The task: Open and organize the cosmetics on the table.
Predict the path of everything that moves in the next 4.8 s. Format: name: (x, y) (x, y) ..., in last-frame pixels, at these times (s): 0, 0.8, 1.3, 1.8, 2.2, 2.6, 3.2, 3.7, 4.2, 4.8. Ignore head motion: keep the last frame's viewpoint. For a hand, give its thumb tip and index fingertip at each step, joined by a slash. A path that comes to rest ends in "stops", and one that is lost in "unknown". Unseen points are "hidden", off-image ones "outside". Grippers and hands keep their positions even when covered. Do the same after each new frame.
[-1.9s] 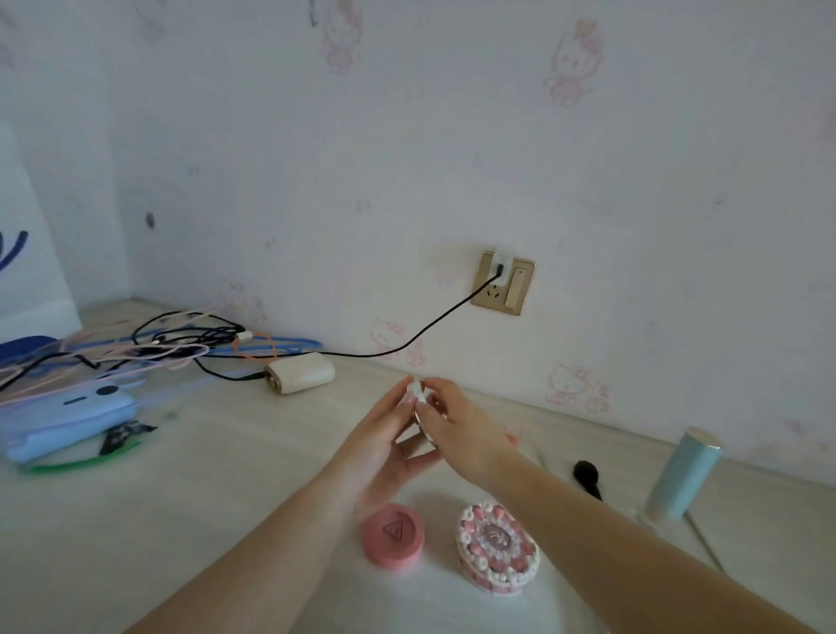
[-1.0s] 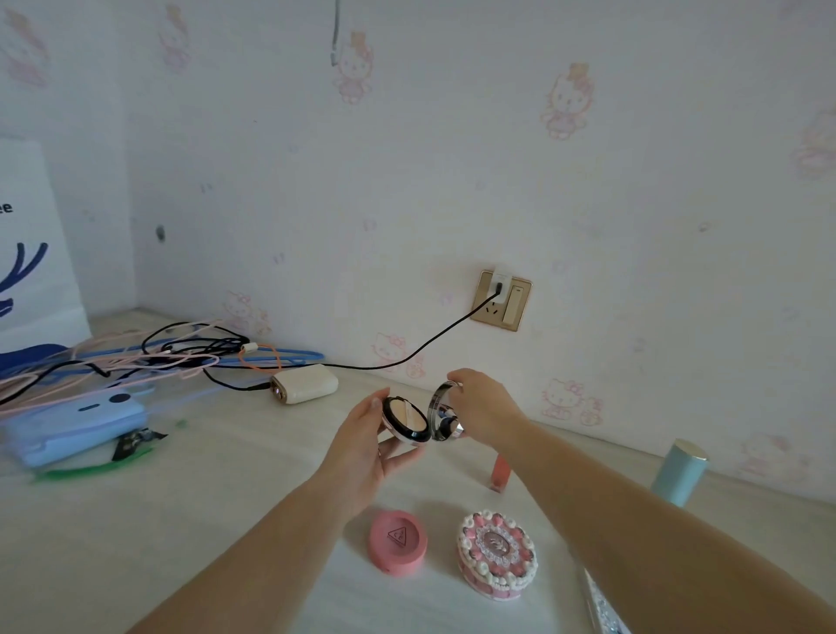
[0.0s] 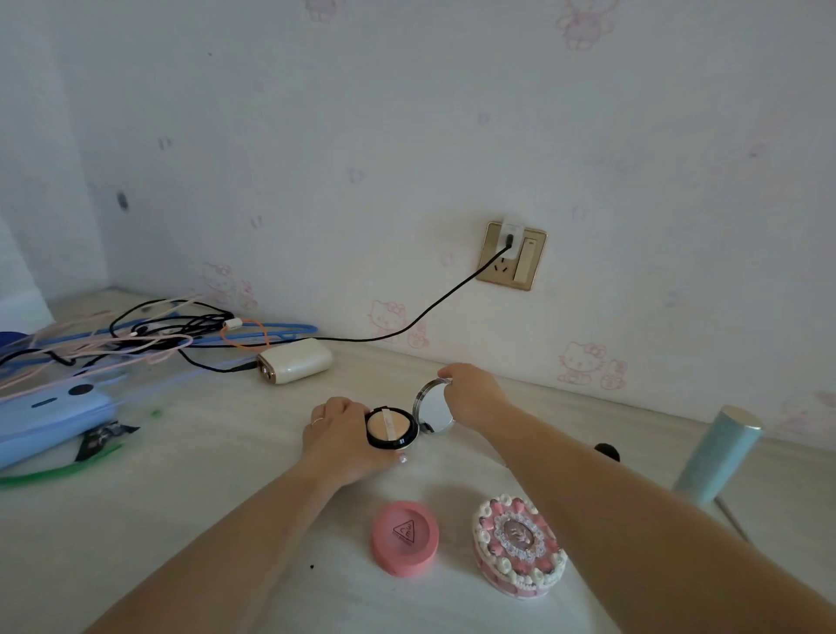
coral lip gloss tube: (533, 458) (533, 458) (545, 453) (563, 453) (555, 455) (537, 453) (519, 448) (492, 450) (484, 458) (480, 456)
lip gloss cap with applicator: hidden (528, 422) (530, 423) (559, 444) (566, 443) (550, 442) (541, 436) (555, 432) (527, 432) (489, 428)
left hand: (408, 453)/(369, 411) (495, 435)/(491, 408) (529, 451)/(515, 458) (547, 453)/(538, 430) (549, 450)/(535, 429) (535, 448)/(524, 424) (524, 441)/(516, 421) (500, 448)/(486, 436) (487, 455)/(473, 445) (484, 464)/(475, 447)
right hand: (463, 391)/(441, 367) (532, 357)/(512, 341) (522, 427)/(511, 406) (536, 429)/(553, 463) (555, 456)/(538, 419) (540, 440)/(543, 432) (524, 442)/(516, 429) (553, 430)/(534, 409) (514, 444)/(521, 431) (485, 435)/(485, 425)

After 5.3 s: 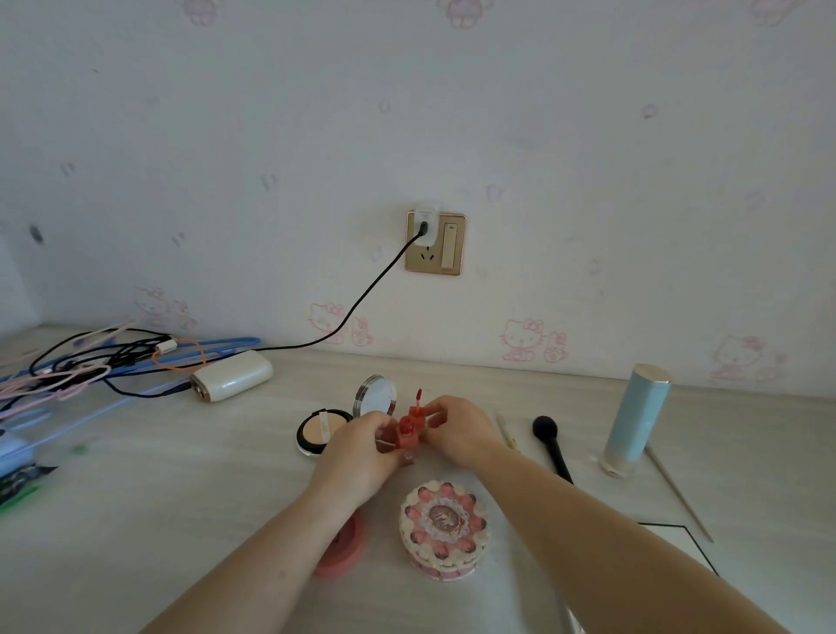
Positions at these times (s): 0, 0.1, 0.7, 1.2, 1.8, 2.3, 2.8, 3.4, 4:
slim gold eyebrow pencil: (508, 437) (508, 437) (508, 437) (513, 450) (499, 431) (504, 439) (510, 434) (531, 433) (505, 446)
small clear pencil cap: hidden hidden hidden hidden (482, 402) (492, 370) (474, 324) (490, 434) hidden
left hand: (419, 450)/(409, 433) (417, 450)/(407, 429) (436, 461)/(444, 450) (496, 440)/(513, 422) (484, 422)/(478, 389) (488, 374)/(499, 369) (471, 320)/(472, 315) (486, 419)/(476, 417) (485, 436)/(472, 432)
right hand: (412, 423)/(417, 411) (414, 423)/(421, 409) (529, 417)/(527, 397) (524, 462)/(518, 429) (501, 439)/(500, 439) (507, 444)/(498, 440) (512, 449)/(507, 444) (522, 433)/(522, 429) (503, 449)/(506, 459)

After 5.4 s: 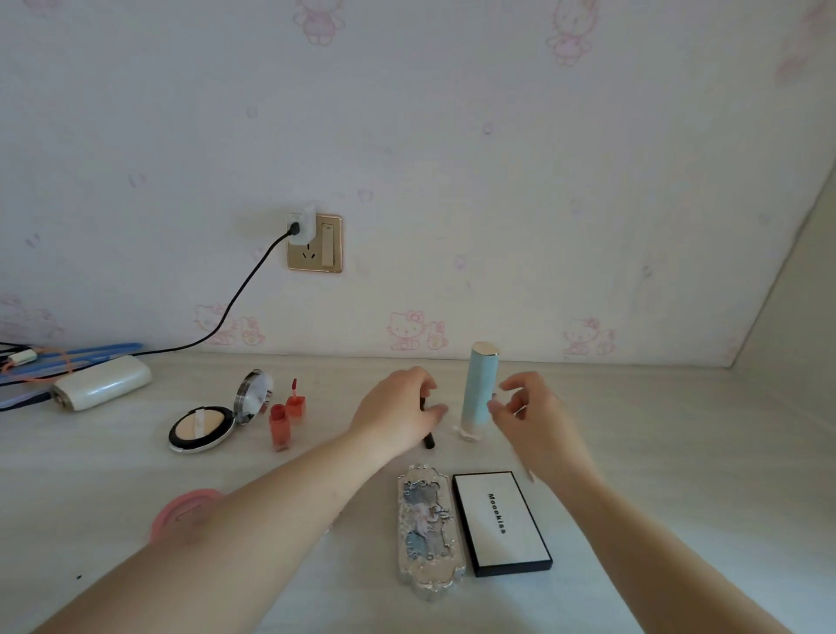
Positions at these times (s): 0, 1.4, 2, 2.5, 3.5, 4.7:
light blue pump bottle: (478, 399) (496, 375) (450, 368) (454, 374) (460, 378) (460, 378)
light blue bottle cap: (483, 361) (518, 303) (516, 366) (488, 392) (482, 400) (482, 400)
black powder brush: (426, 427) (426, 427) (426, 427) (426, 427) (426, 427) (449, 429)
thin pale eyeshadow brush: (529, 473) (529, 473) (529, 473) (529, 473) (529, 473) (522, 394)
left hand: (445, 402)/(433, 381) (509, 377)/(493, 368) (461, 370)/(447, 364) (466, 377)/(455, 367) (428, 385)/(441, 380) (442, 437)/(456, 429)
right hand: (491, 400)/(499, 384) (504, 311)/(517, 299) (513, 367)/(530, 332) (487, 394)/(495, 356) (517, 396)/(522, 381) (535, 411)/(518, 387)

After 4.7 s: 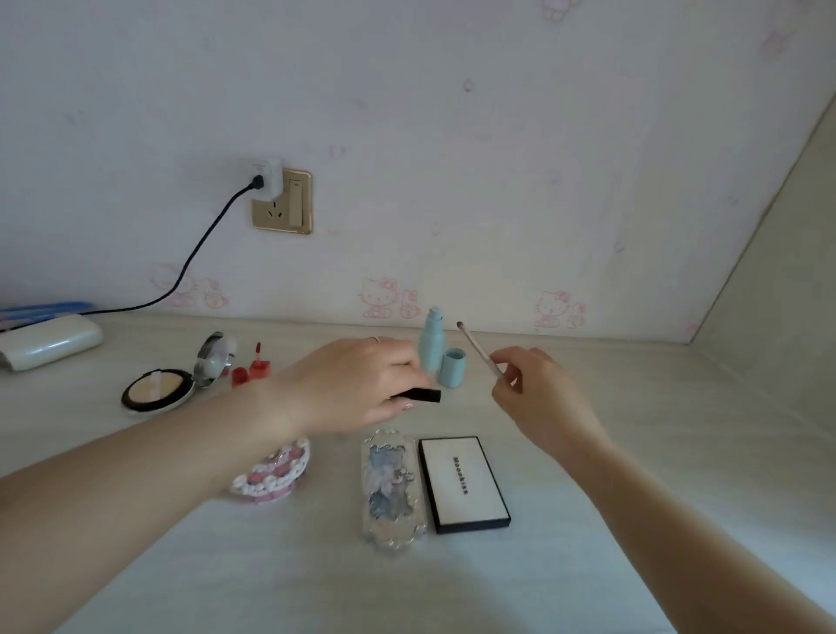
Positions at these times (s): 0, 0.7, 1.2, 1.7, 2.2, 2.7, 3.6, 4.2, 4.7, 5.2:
black powder brush: (413, 393) (136, 599) (79, 615) (115, 598) (153, 594) stops
thin pale eyeshadow brush: (490, 362) (46, 576) outside outside outside stops
round pink blush compact: (142, 483) (142, 483) (142, 483) (142, 483) (142, 483) (133, 470) (36, 398) (89, 411) (114, 448) (122, 457)
left hand: (407, 402)/(422, 394) outside/(143, 606) outside/(51, 616) outside/(70, 616) (97, 528)/(110, 453) (123, 504)/(134, 477) (36, 387)/(96, 375) (59, 413)/(59, 379) (106, 492)/(97, 460) (113, 491)/(95, 454)
right hand: (501, 378)/(486, 355) (160, 528)/(134, 521) (104, 576)/(96, 540) (146, 566)/(131, 553) (127, 502)/(140, 435) (120, 492)/(138, 476) (34, 390)/(86, 401) (163, 368)/(133, 386) (172, 398)/(159, 398) (176, 404)/(173, 396)

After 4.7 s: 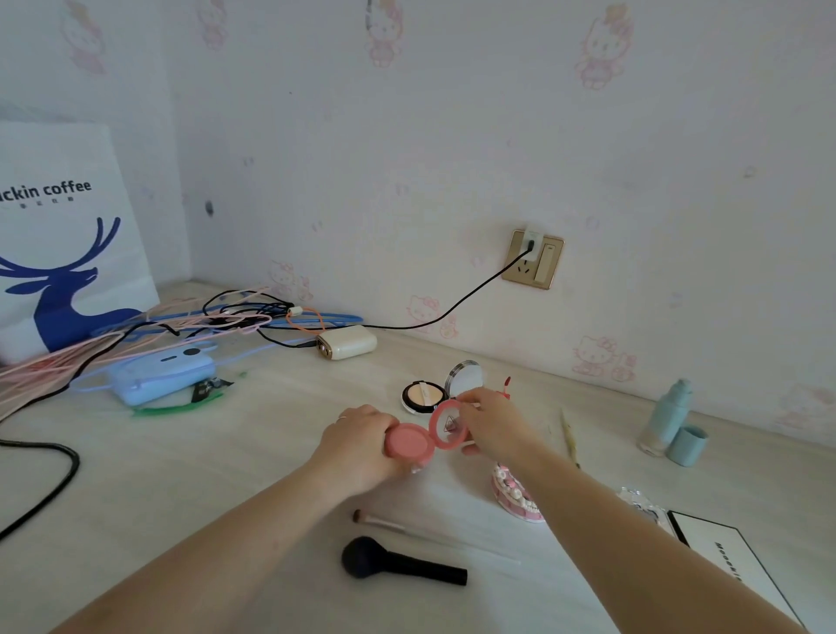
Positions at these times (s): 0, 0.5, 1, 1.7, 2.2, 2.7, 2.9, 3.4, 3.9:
round pink blush compact: (427, 435) (422, 444) (412, 446) stops
pink cake-shaped powder compact: (516, 493) (516, 493) (516, 493) (552, 482) (588, 485) (578, 486) (579, 467) (547, 462) (524, 470)
left hand: (429, 468)/(403, 440) (419, 468)/(396, 435) (496, 484)/(492, 434) (505, 469)/(516, 432) (549, 444)/(567, 452) (544, 436)/(557, 416) (519, 429)/(539, 413) (530, 496)/(524, 461) (505, 496)/(502, 468)
right hand: (468, 408)/(451, 405) (460, 413)/(450, 405) (547, 424)/(537, 408) (518, 506)/(526, 427) (536, 501)/(550, 414) (552, 440)/(535, 415) (592, 416)/(562, 407) (589, 405)/(564, 412) (563, 422)/(541, 424)

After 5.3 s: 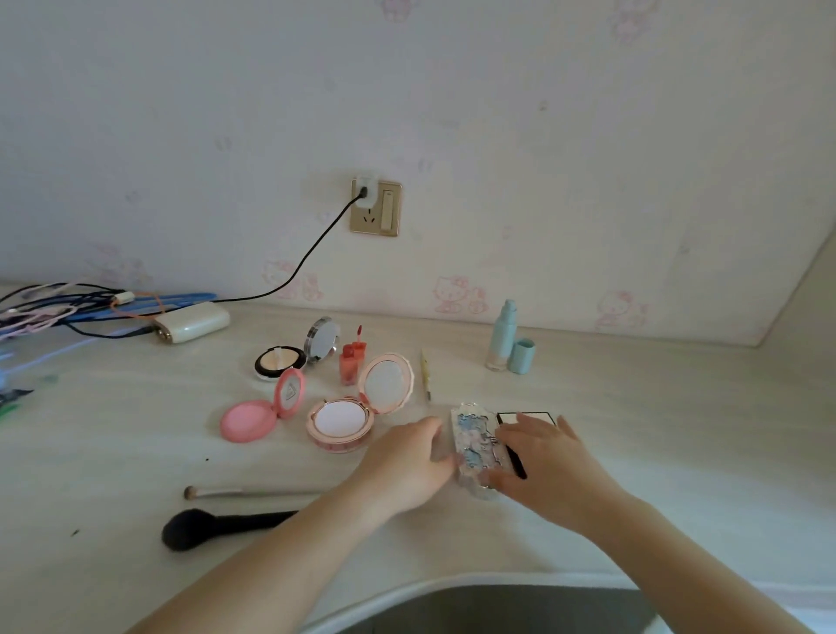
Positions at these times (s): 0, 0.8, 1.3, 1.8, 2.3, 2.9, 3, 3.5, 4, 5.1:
ornate silver eyeshadow palette: (477, 447) (470, 397) (465, 404) (481, 419) (459, 431) (453, 423) stops
black-edged white rectangular palette: (528, 427) (528, 427) (528, 427) (528, 427) (528, 427) (528, 427) (528, 427) (528, 427) (565, 441) (708, 443)
left hand: (463, 452)/(448, 429) (469, 408)/(478, 393) (457, 392)/(490, 390) (442, 415)/(462, 395) (424, 438)/(443, 425) (422, 420)/(436, 409) (422, 417)/(435, 406) (493, 436)/(494, 418) (564, 461)/(547, 435) (627, 432)/(644, 418)
right hand: (480, 466)/(491, 429) (455, 425)/(452, 389) (464, 404)/(449, 402) (520, 391)/(498, 398) (490, 401)/(476, 424) (487, 396)/(465, 405) (488, 396)/(468, 404) (549, 411)/(548, 383) (525, 464)/(542, 408) (632, 453)/(606, 421)

